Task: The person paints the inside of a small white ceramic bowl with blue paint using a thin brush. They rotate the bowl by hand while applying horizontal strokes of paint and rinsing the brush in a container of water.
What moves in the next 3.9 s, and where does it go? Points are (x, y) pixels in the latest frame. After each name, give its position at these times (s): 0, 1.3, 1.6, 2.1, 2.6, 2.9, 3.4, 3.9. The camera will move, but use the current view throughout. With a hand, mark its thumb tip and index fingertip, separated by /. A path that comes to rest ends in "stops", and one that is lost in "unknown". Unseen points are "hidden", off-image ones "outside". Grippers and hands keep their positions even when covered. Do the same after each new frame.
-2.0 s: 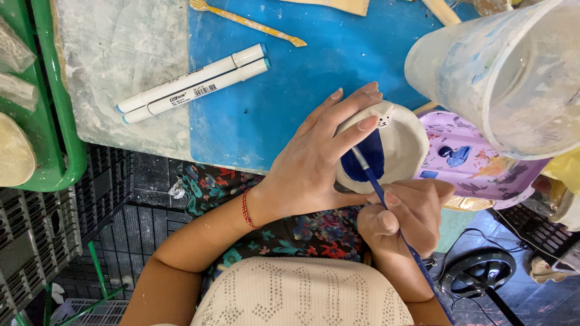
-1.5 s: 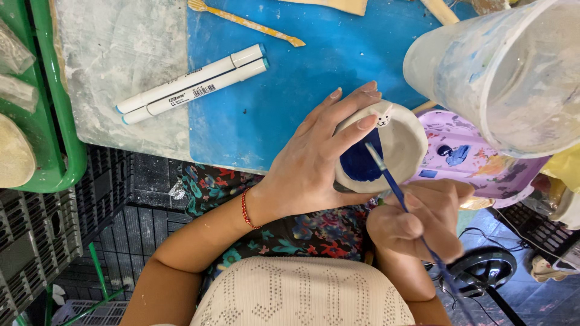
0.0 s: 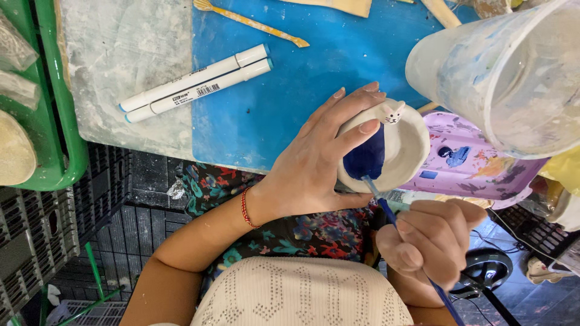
small white ceramic bowl with cat figure: (383, 147) (387, 148) (386, 148) (385, 156) (390, 158) (393, 156) (392, 157) (386, 157)
thin blue paintbrush: (417, 255) (437, 256) (431, 252) (526, 266) (518, 225) (526, 225) (533, 222) (532, 234)
left hand: (372, 204)/(375, 127) (381, 198)/(387, 114) (380, 200)/(390, 114) (371, 204)/(393, 124) (376, 207)/(406, 121) (378, 203)/(404, 120) (378, 204)/(405, 120) (373, 202)/(397, 118)
right hand: (404, 227)/(412, 224) (439, 241)/(437, 231) (429, 236)/(431, 224) (555, 272)/(534, 256) (538, 229)/(514, 212) (540, 225)/(514, 208) (550, 219)/(514, 207) (552, 230)/(529, 215)

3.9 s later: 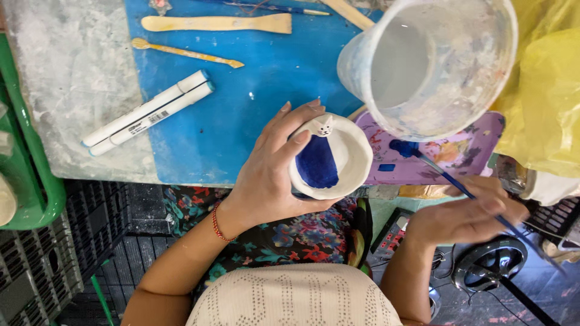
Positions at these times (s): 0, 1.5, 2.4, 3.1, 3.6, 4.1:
thin blue paintbrush: (489, 210) (390, 223) (393, 225) (394, 222) (401, 221) (396, 220)
right hand: (504, 204)/(487, 193) (379, 218)/(392, 197) (391, 224)/(398, 201) (384, 212)/(393, 192) (391, 213)/(394, 188) (385, 206)/(393, 183)

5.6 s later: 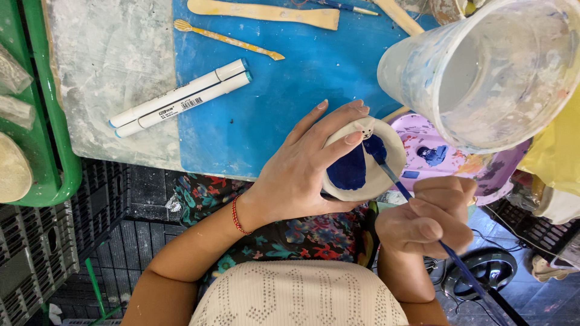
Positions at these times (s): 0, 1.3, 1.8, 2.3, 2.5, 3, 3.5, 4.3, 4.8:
thin blue paintbrush: (440, 240) (463, 249) (465, 251) (431, 236) (434, 243) (511, 238) (512, 216) (427, 249) (427, 252)
right hand: (434, 226)/(433, 207) (452, 231)/(446, 211) (464, 244)/(457, 222) (420, 230)/(428, 206) (422, 229)/(422, 207) (531, 235)/(506, 222) (528, 211)/(499, 197) (428, 258)/(431, 232) (429, 258)/(431, 231)

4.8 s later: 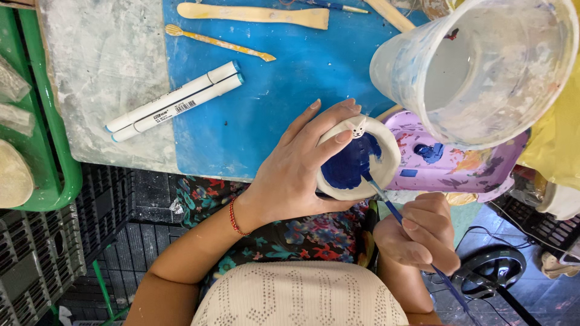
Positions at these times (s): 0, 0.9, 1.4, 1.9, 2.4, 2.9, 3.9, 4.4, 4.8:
thin blue paintbrush: (422, 250) (424, 253) (419, 249) (430, 242) (431, 249) (420, 253) (419, 247) (434, 243) (427, 240)
right hand: (424, 256)/(426, 228) (421, 253)/(425, 229) (414, 246)/(419, 220) (431, 249)/(433, 226) (430, 249)/(434, 226) (413, 244)/(418, 223) (415, 251)/(421, 227) (431, 238)/(435, 214) (423, 237)/(427, 213)

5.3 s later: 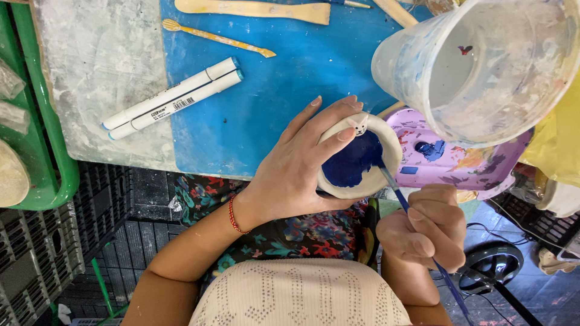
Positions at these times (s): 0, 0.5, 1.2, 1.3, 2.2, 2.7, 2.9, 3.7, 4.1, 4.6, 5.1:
thin blue paintbrush: (423, 243) (425, 250) (413, 237) (420, 240) (412, 231) (414, 230) (412, 234) (409, 239) (409, 239) (412, 242) (417, 245)
right hand: (424, 242)/(428, 220) (418, 246)/(422, 220) (403, 227)/(409, 200) (409, 236)/(416, 206) (395, 220)/(403, 194) (399, 212)/(406, 190) (401, 229)/(410, 204) (406, 228)/(410, 212) (402, 228)/(407, 211) (410, 234)/(414, 218) (416, 241)/(418, 221)

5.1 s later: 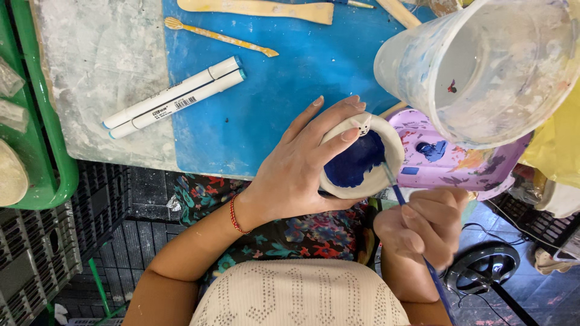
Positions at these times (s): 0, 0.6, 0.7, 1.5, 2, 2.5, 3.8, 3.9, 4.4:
thin blue paintbrush: (419, 245) (413, 249) (407, 251) (498, 225) (517, 208) (513, 216) (456, 213) stops
left hand: (363, 203)/(360, 130) (361, 203)/(360, 129) (363, 203)/(360, 130) (359, 203)/(361, 131) (358, 201)/(365, 129) (358, 200)/(369, 132) (360, 203)/(323, 147) stops
right hand: (418, 241)/(420, 220) (410, 253)/(414, 231) (402, 245)/(406, 226) (528, 241)/(503, 218) (531, 204)/(512, 192) (547, 220)/(518, 203) (428, 205)/(427, 189) (431, 204)/(430, 188) (434, 211)/(428, 190)

